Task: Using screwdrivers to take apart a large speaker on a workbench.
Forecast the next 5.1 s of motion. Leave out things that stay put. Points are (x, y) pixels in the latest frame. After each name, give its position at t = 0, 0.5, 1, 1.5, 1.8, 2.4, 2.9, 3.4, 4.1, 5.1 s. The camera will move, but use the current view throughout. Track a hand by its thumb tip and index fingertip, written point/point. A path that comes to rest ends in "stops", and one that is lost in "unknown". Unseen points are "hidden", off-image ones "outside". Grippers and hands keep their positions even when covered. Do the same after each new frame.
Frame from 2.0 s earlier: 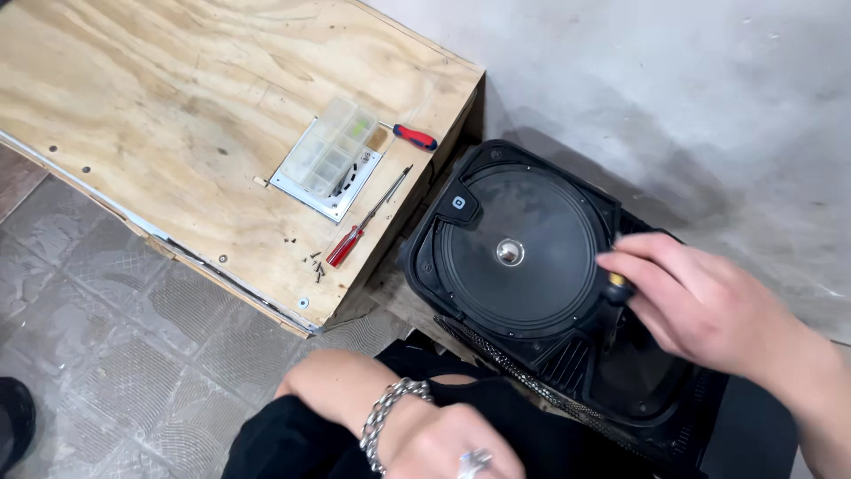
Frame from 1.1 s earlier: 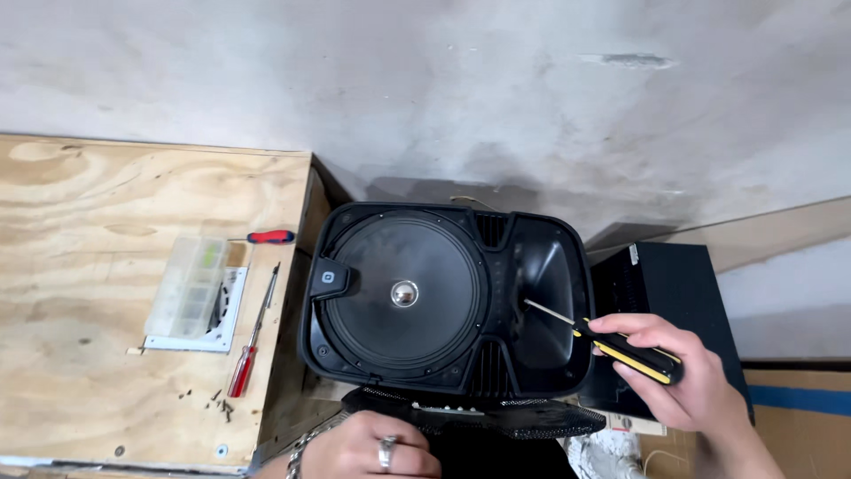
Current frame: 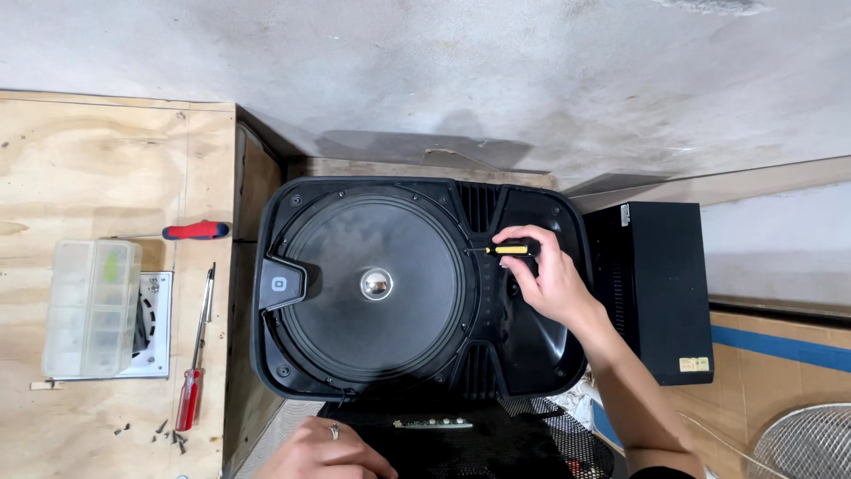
black and yellow screwdriver: (505, 249) (499, 243) (495, 235) (498, 227) (501, 229) (496, 239) (488, 232) (515, 243) (482, 222) (470, 242)
left hand: outside outside (452, 252)/(460, 236) (499, 242)/(527, 218) (501, 243)/(519, 214) (491, 250)/(519, 227) (496, 248)/(502, 223) (511, 256)/(553, 230) (493, 240)/(491, 207) (493, 258)/(486, 230)
right hand: (506, 259)/(510, 232) (501, 251)/(502, 226) (497, 246)/(493, 223) (497, 238)/(489, 219) (483, 246)/(488, 224) (481, 252)/(478, 229) (476, 244)/(490, 241) (493, 254)/(496, 245) (472, 238)/(481, 235) (468, 250)/(471, 237)

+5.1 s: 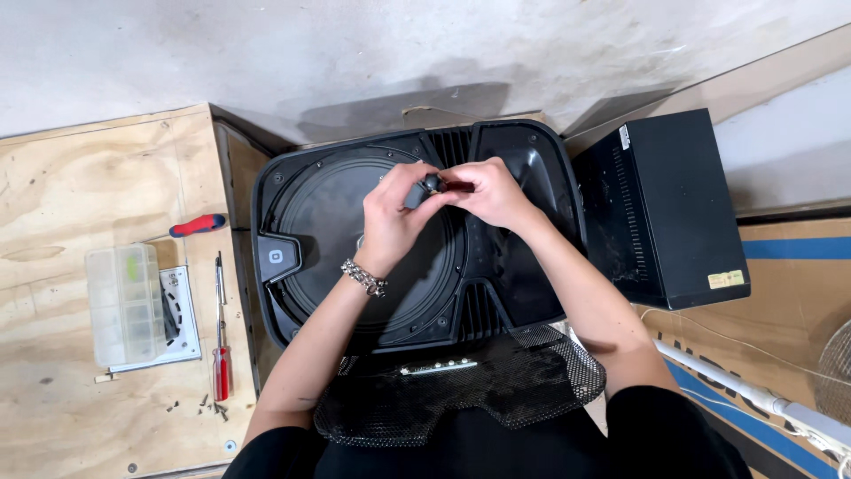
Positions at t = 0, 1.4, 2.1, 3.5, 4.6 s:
black and yellow screwdriver: (431, 184) (408, 239) (190, 321) (186, 333) (186, 333)
long screwdriver with translucent red handle: (221, 343) (221, 343) (221, 343) (206, 327) (375, 225)
left hand: (451, 193)/(436, 165) (364, 283)/(372, 245) (202, 346)/(190, 338) (215, 355)/(213, 350) (360, 236)/(358, 234)
right hand: (434, 194)/(435, 181) (408, 233)/(398, 233) (429, 262)/(411, 248) (440, 273)/(430, 269) (496, 277)/(490, 278)

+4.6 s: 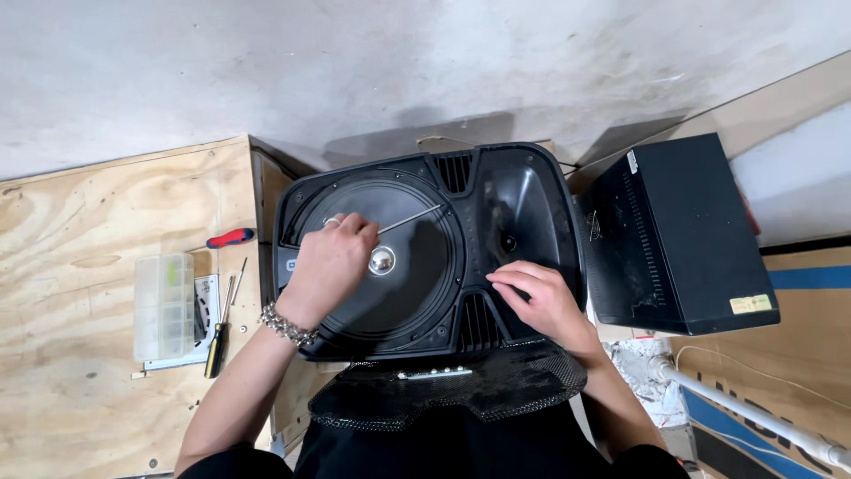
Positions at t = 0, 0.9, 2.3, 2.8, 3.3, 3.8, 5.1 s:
long screwdriver with translucent red handle: (383, 230) (420, 216) (422, 161) (426, 162) (429, 169) (438, 163) (433, 180)
left hand: (371, 242)/(370, 241) (392, 212)/(391, 223) (434, 176)/(449, 147) (442, 178)/(445, 151) (443, 177)/(448, 156) (452, 175)/(452, 153) (448, 187)/(451, 161)
right hand: (495, 281)/(489, 281) (504, 278)/(498, 280) (435, 189)/(429, 187) (437, 187)/(435, 181) (426, 198)/(442, 195) (437, 192)/(437, 189) (429, 194)/(432, 193)

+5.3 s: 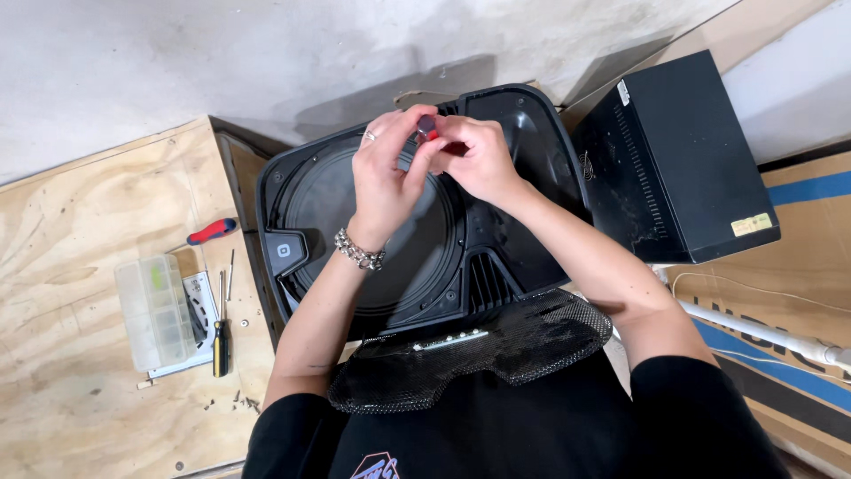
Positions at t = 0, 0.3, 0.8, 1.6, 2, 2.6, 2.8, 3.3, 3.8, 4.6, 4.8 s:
long screwdriver with translucent red handle: (428, 132) (419, 136) (420, 135) (413, 124) (422, 126) (420, 114) (416, 126) (408, 112) (415, 116) (424, 136) (420, 125)
left hand: (441, 141)/(428, 112) (428, 151)/(432, 115) (436, 143)/(431, 111) (429, 143)/(439, 118) (436, 140)/(435, 108) (437, 128)/(424, 93) (427, 143)/(433, 102) (431, 124)/(410, 95) (423, 134)/(432, 72) (430, 140)/(443, 104) (429, 137)/(438, 103)
right hand: (415, 145)/(427, 151) (411, 162)/(414, 157) (412, 155)/(410, 145) (417, 156)/(411, 151) (415, 152)/(418, 151) (414, 137)/(424, 156) (409, 157)/(409, 154) (417, 137)/(419, 135) (412, 146)/(412, 142) (413, 157)/(417, 151) (414, 159)/(433, 158)

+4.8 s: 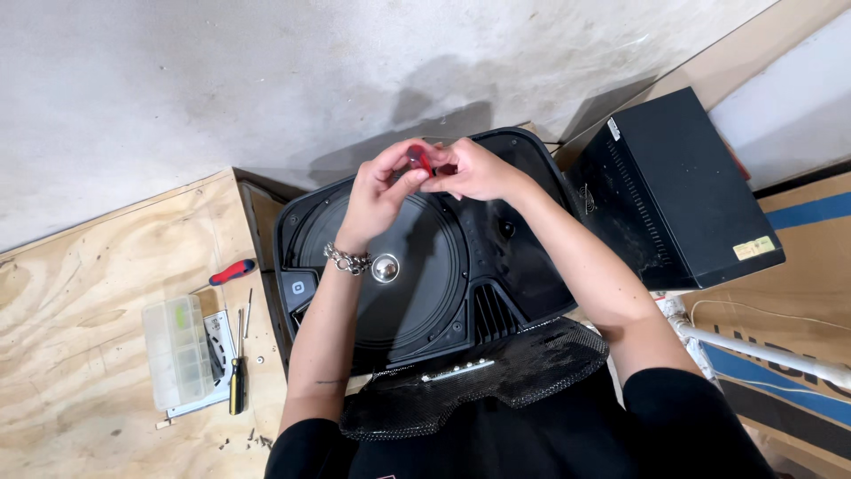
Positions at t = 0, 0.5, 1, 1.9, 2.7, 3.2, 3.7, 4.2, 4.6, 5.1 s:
long screwdriver with translucent red handle: (422, 161) (419, 175) (405, 167) (419, 158) (419, 182) (419, 168) (404, 150) (419, 152) (416, 163) (412, 158)
left hand: (430, 171)/(437, 142) (437, 182)/(443, 146) (419, 171)/(419, 148) (425, 171)/(425, 132) (443, 193)/(450, 161) (423, 177)/(423, 134) (423, 165)/(397, 141) (421, 168)/(414, 138) (431, 171)/(421, 127) (434, 164)/(419, 138)
right hand: (418, 192)/(435, 190) (418, 194)/(430, 196) (407, 187)/(414, 194) (424, 183)/(416, 180) (423, 200)/(405, 189) (414, 184)/(416, 191) (413, 178)/(411, 177) (419, 187)/(409, 181) (414, 185)/(417, 186) (412, 176)/(420, 183)

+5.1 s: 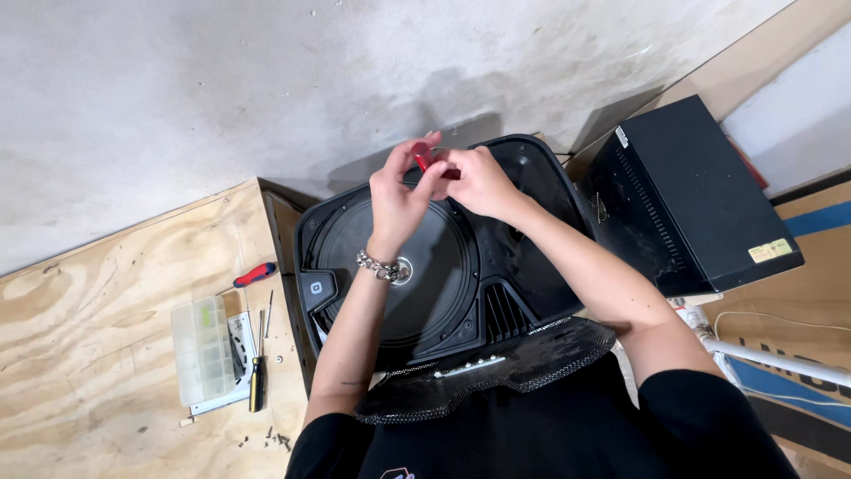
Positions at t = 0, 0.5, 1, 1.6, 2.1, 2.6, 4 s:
right hand: (424, 176)/(431, 183) (423, 188)/(429, 169) stops

